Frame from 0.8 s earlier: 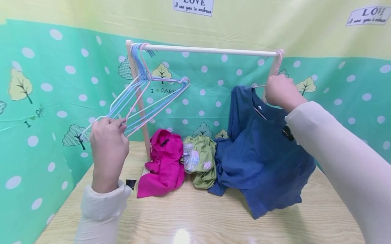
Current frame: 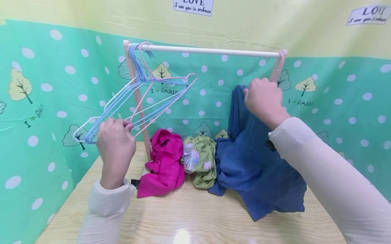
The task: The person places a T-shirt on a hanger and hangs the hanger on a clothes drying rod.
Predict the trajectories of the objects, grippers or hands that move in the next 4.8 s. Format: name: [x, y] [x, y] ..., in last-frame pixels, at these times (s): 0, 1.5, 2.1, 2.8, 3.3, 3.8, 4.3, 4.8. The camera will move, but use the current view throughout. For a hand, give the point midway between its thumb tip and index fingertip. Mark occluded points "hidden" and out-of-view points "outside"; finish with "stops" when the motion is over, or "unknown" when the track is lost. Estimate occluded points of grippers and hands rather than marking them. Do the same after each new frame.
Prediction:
pink wire hanger: [156, 96] [180, 119] [180, 116] [180, 120] [176, 123] [171, 124] [168, 126] [177, 127]
left hand: [125, 127] [138, 139] [138, 138] [138, 140] [130, 143] [124, 145] [120, 147] [131, 148]
right hand: [251, 89] [195, 149] unknown

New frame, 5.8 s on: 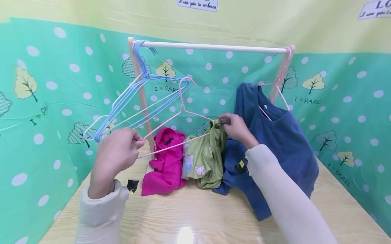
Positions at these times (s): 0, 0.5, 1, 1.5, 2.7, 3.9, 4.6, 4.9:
green T-shirt: [205, 157] [204, 158] [204, 159] [205, 154] [204, 150] [205, 150] [203, 142] [203, 143]
pink wire hanger: [182, 125] [182, 125] [182, 125] [187, 124] [198, 122] [200, 117] [203, 115] [203, 115]
left hand: [138, 147] [137, 145] [136, 144] [142, 144] [154, 144] [195, 143] [211, 165] [213, 170]
right hand: [219, 121] [215, 123] [213, 124] [209, 116] [201, 112] [205, 108] [206, 106] [207, 105]

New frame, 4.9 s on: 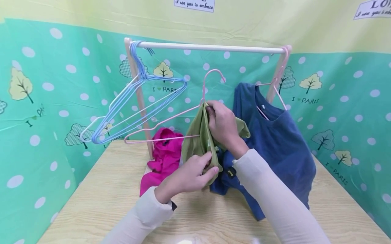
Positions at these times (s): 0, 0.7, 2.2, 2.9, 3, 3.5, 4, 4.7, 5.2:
green T-shirt: [200, 144] [197, 146] [189, 148] [189, 150] [189, 149] [190, 139] [186, 135] [172, 139] [177, 151]
pink wire hanger: [201, 115] [211, 112] [214, 121] [216, 126] [218, 125] [227, 122] [233, 120] [228, 121] [218, 125]
left hand: [210, 170] [168, 163] [155, 142] [148, 137] [150, 136] [153, 142] [136, 125] [108, 117] [138, 145]
right hand: [205, 105] [213, 103] [215, 117] [216, 125] [218, 125] [228, 121] [233, 120] [229, 120] [220, 124]

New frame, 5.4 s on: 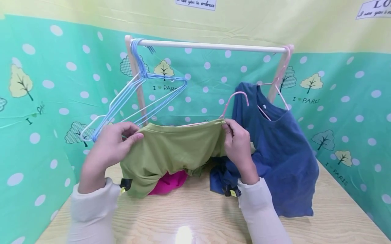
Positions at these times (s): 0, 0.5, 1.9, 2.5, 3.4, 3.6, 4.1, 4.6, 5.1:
green T-shirt: [177, 149] [181, 155] [174, 146] [177, 143] [177, 149] [179, 148] [180, 134] [182, 134] [179, 139]
pink wire hanger: [220, 124] [208, 128] [177, 108] [175, 110] [187, 115] [192, 113] [214, 101] [224, 101] [218, 102]
left hand: [140, 137] [158, 137] [125, 122] [122, 123] [137, 125] [138, 124] [122, 127] [102, 122] [109, 126]
right hand: [221, 124] [210, 127] [226, 120] [237, 121] [219, 124] [224, 123] [240, 119] [250, 117] [246, 117]

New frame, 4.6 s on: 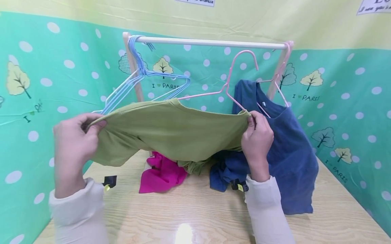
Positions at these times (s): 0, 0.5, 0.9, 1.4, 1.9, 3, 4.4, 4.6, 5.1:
green T-shirt: [180, 132] [177, 137] [180, 146] [182, 148] [180, 153] [180, 149] [182, 154] [182, 154] [182, 158]
pink wire hanger: [222, 99] [217, 100] [198, 109] [191, 111] [182, 113] [183, 114] [195, 121] [197, 122] [200, 128]
left hand: [100, 120] [107, 124] [138, 126] [141, 122] [140, 124] [139, 124] [147, 135] [149, 137] [155, 142]
right hand: [249, 115] [245, 115] [232, 118] [226, 120] [218, 121] [218, 126] [219, 120] [214, 125] [197, 129]

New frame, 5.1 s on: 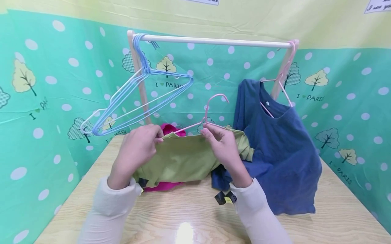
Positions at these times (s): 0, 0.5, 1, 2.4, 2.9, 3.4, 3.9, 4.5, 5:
green T-shirt: [185, 157] [185, 161] [186, 163] [196, 146] [211, 144] [230, 134] [249, 131] [258, 134] [261, 140]
pink wire hanger: [203, 127] [206, 132] [210, 135] [215, 95] [234, 86] [254, 79] [276, 75] [284, 78] [282, 88]
left hand: [158, 141] [163, 147] [167, 152] [122, 113] [115, 113] [112, 112] [108, 112] [100, 110] [103, 113]
right hand: [200, 128] [198, 129] [201, 131] [205, 90] [225, 78] [249, 76] [279, 74] [285, 78] [282, 86]

